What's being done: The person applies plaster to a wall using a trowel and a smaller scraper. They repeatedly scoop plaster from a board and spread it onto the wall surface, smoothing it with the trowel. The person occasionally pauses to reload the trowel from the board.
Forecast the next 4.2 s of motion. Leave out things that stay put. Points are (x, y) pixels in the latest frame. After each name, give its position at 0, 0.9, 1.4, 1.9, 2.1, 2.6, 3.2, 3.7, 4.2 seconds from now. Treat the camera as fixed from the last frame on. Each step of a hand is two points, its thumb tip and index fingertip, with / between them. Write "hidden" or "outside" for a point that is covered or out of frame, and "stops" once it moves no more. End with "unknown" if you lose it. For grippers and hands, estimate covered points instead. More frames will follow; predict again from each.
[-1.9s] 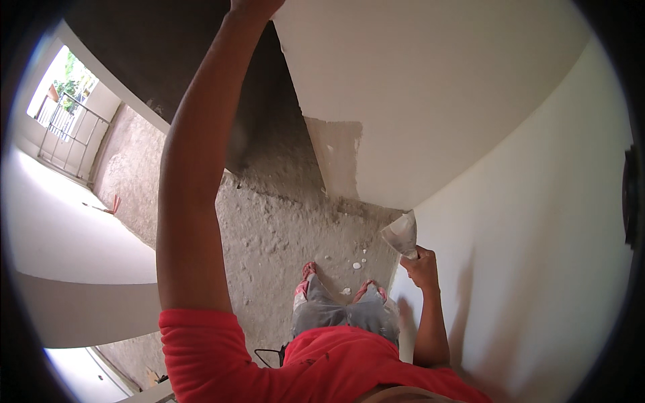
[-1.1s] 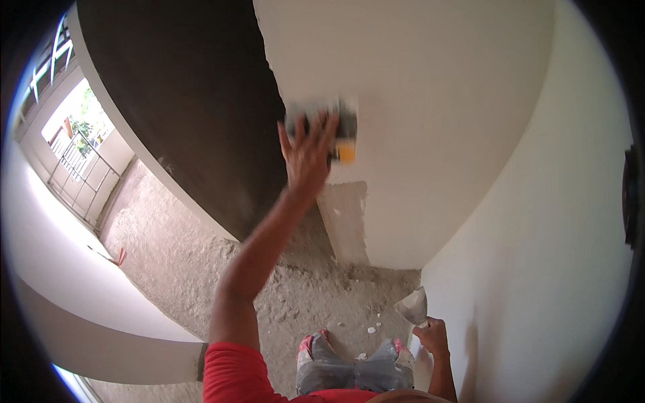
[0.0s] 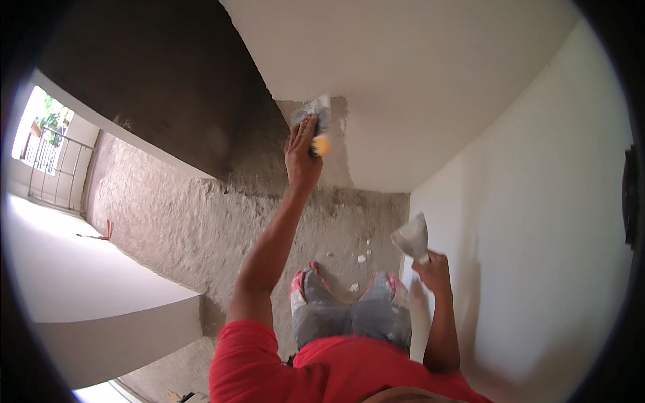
wide plastering trowel with yellow grip: (313, 123) (252, 136) (282, 106) (255, 37) (236, 8) outside (240, 216) (236, 241) (269, 253)
small triangular metal scraper: (413, 239) (408, 190) (389, 220) (375, 206) (377, 206) (382, 189) (328, 248) (337, 222) hidden
left hand: (320, 149)/(312, 118) (253, 144)/(249, 133) (282, 118)/(276, 102) (257, 49)/(245, 32) (236, 18)/(226, 3) (150, 7)/outside (196, 220)/(195, 208) (216, 244)/(218, 230) (245, 264)/(254, 248)
right hand: (415, 263)/(418, 260) (405, 223)/(409, 228) (376, 249)/(378, 256) (362, 238)/(366, 246) (365, 239)/(368, 247) (374, 228)/(377, 234) (347, 270)/(348, 246) (347, 264)/(353, 247) (337, 236)/(319, 201)

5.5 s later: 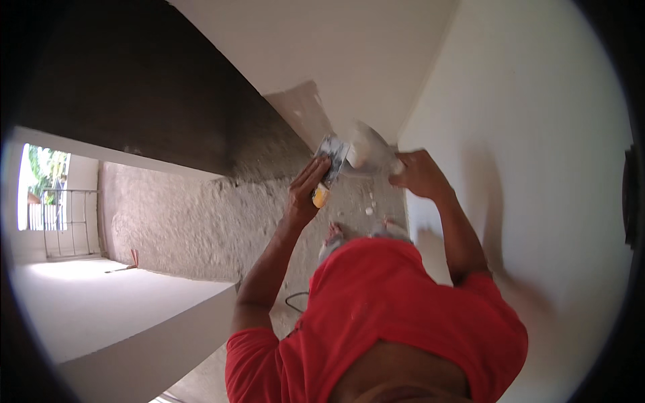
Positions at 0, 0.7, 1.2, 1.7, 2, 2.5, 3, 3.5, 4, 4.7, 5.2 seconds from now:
wide plastering trowel with yellow grip: (329, 169) (269, 80) (237, 34) hidden outside (277, 64) outside (289, 21) (301, 93) (272, 45) (283, 96)
small triangular metal scraper: (371, 153) (383, 173) (392, 168) (387, 169) (392, 173) (401, 180) (388, 187) stops
right hand: (392, 181)/(393, 163) (390, 196)/(392, 193) (398, 192)/(399, 186) (396, 190)/(397, 188) (400, 193)/(402, 192) (404, 197)/(405, 194) (393, 204)/(396, 200) stops

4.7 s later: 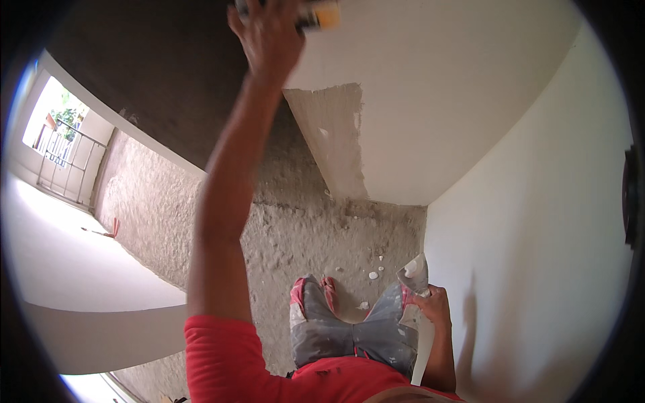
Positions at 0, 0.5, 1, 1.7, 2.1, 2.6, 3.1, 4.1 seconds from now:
wide plastering trowel with yellow grip: (300, 10) (298, 102) (302, 123) (306, 147) (247, 369) (219, 354) (222, 350) (204, 306)
small triangular metal scraper: (415, 275) (421, 276) (420, 272) (428, 271) (420, 248) (335, 276) (290, 271) outside
left hand: (281, 24)/outside (293, 121)/(305, 87) unknown
right hand: (414, 296)/(419, 290) (422, 300)/(423, 292) (422, 299)/(423, 291) (429, 294)/(432, 288) (423, 282)/(427, 271) (336, 312)/(352, 308) (295, 312)/(313, 306) outside

